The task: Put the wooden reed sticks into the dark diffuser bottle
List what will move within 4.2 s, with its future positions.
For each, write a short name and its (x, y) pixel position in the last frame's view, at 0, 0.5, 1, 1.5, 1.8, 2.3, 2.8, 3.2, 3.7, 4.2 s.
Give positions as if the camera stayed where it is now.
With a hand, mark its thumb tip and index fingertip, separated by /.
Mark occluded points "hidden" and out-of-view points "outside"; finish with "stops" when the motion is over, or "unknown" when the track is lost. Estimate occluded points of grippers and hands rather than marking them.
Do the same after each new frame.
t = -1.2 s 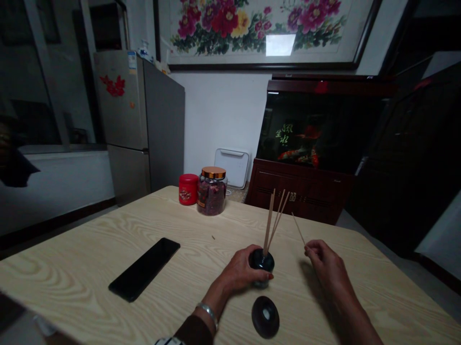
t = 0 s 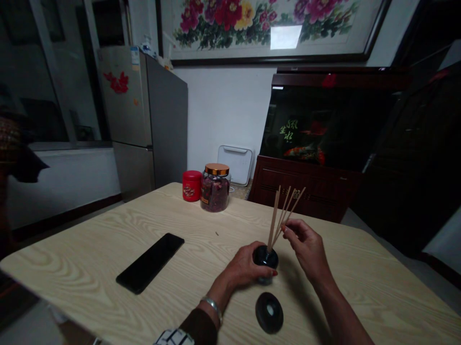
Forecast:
dark glass diffuser bottle: (265, 262) (265, 261) (267, 263) (270, 238) (270, 232) (274, 232) (274, 232) (274, 232) (274, 232) hidden
left hand: (276, 275)/(271, 252) (276, 276)/(272, 252) (272, 283)/(270, 250) (266, 269)/(258, 239) (264, 262)/(260, 245) (262, 246)/(260, 218) (264, 226)/(255, 177) (259, 234)/(250, 185) (254, 233)/(254, 222) (267, 260)/(259, 231)
right hand: (283, 226)/(283, 226) (275, 241)/(275, 242) (265, 270)/(269, 247) (269, 238)/(273, 226) (271, 235)/(276, 226) (299, 233)/(295, 216) (378, 226)/(359, 182) (379, 238)/(358, 189) (282, 226)/(284, 217) unknown

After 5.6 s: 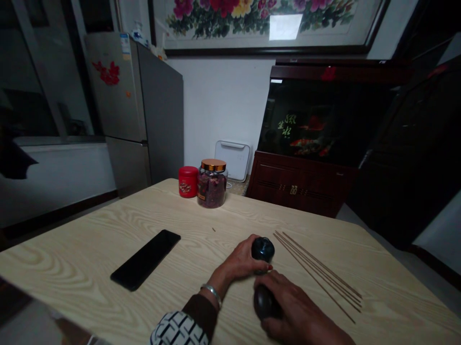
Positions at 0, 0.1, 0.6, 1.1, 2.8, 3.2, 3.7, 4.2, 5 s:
round dark lid: (265, 302) (277, 270) (267, 232) (265, 236) stops
right hand: (270, 318)/(256, 284) (274, 282)/(270, 259) (264, 238)/(273, 230) (259, 248)/(260, 222) (272, 239)/(279, 207) (267, 244)/(261, 220) (263, 239)/(263, 219) (260, 245)/(265, 216) (264, 239)/(267, 221)

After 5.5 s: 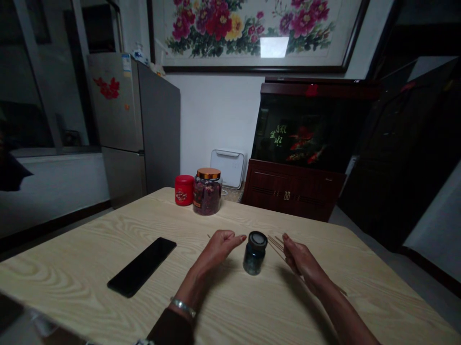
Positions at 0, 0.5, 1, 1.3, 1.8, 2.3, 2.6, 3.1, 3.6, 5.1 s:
dark glass diffuser bottle: (254, 258) (254, 258) (254, 258) (254, 258) (253, 254) (252, 256) (252, 256) (253, 257) (253, 255) (251, 248)
round dark lid: (258, 241) (258, 241) (258, 241) (258, 241) (257, 237) (257, 238) (257, 239) (258, 239) (273, 233) (255, 279)
left hand: (245, 236)/(227, 245) (241, 174)/(241, 202) (236, 196)/(236, 220) (237, 213)/(236, 229) (261, 265)/(258, 247) (261, 265)/(258, 246) (260, 264)/(258, 247) (260, 266)/(259, 247) (262, 266)/(259, 245) (258, 258)/(255, 239)
right hand: (283, 236)/(289, 254) (334, 177)/(318, 209) (307, 202)/(301, 230) (273, 217)/(279, 235) (254, 247)/(250, 235) (258, 256)/(244, 223) (255, 253)/(248, 230) (263, 250)/(249, 236) (271, 238)/(275, 226) (285, 236)/(284, 239)

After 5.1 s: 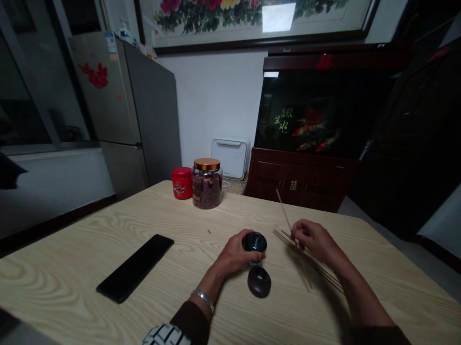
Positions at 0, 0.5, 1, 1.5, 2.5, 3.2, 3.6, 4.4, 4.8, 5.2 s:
wooden reed stick: (290, 228) (294, 198) (265, 206) stops
wooden reed stick: hidden hidden hidden hidden (308, 204) (274, 208) (271, 205) stops
wooden reed stick: hidden hidden hidden hidden hidden hidden hidden (296, 236) (307, 197) (281, 204)
right hand: (294, 232)/(293, 236) (289, 204)/(289, 201) (270, 221)/(268, 224) (303, 252)/(299, 249) (315, 199)/(313, 196) (270, 216)/(269, 216) (285, 230)/(284, 234) (295, 234)/(294, 237) (305, 201)/(307, 198) (276, 213)/(277, 212)

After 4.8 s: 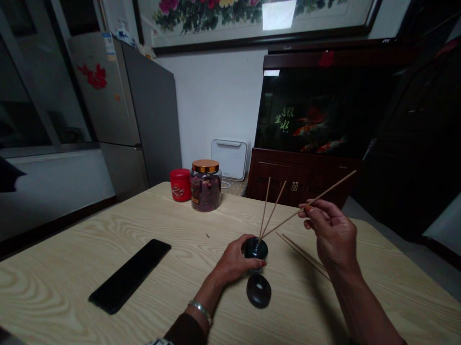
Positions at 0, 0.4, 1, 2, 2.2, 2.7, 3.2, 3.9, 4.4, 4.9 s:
wooden reed stick: (310, 203) (281, 210) (278, 213) (278, 213) (278, 213) (278, 213) (278, 213) (278, 213) (278, 213) hidden
wooden reed stick: hidden hidden hidden (306, 213) (313, 202) (273, 210) (270, 209) (270, 209) (270, 209) hidden
wooden reed stick: hidden hidden hidden hidden hidden hidden hidden (306, 249) (306, 209) (277, 215)
right hand: (307, 207)/(310, 203) (276, 219)/(277, 218) (312, 248)/(310, 252) (306, 211)/(305, 206) (307, 207)/(308, 203) (267, 226)/(267, 227) (312, 251)/(309, 254) (307, 247)/(303, 248) (306, 207)/(308, 204) (273, 223)/(271, 222)

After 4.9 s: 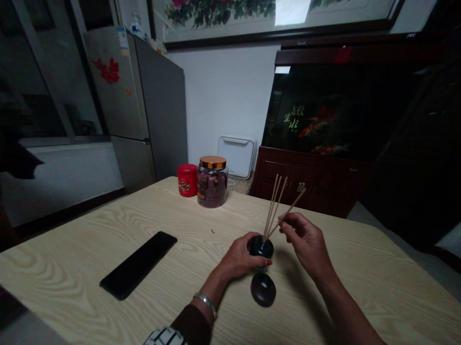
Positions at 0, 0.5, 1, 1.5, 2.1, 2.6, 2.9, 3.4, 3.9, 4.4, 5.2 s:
dark glass diffuser bottle: (261, 251) (261, 251) (261, 251) (261, 251) (261, 251) (261, 252) (261, 250) (258, 243) (264, 234) (268, 225) (273, 237)
wooden reed stick: (325, 275) (325, 275) (318, 268) (317, 207) (300, 207) (278, 218) hidden hidden hidden hidden hidden
left hand: (271, 264)/(265, 239) (271, 265)/(266, 239) (270, 265)/(266, 239) (270, 265)/(265, 239) (271, 264)/(265, 239) (270, 264)/(265, 239) (268, 269)/(260, 232) (260, 262)/(259, 230) (252, 252)/(255, 229) (256, 246)/(256, 234) (282, 223)/(280, 208)
right hand: (281, 222)/(279, 221) (315, 249)/(314, 253) (319, 266)/(318, 263) (314, 212)/(315, 209) (291, 216)/(292, 214) (272, 235)/(271, 234) (266, 266)/(264, 239) (266, 251)/(263, 234) (264, 238)/(266, 224) (272, 234)/(277, 224) (324, 206)/(325, 225)

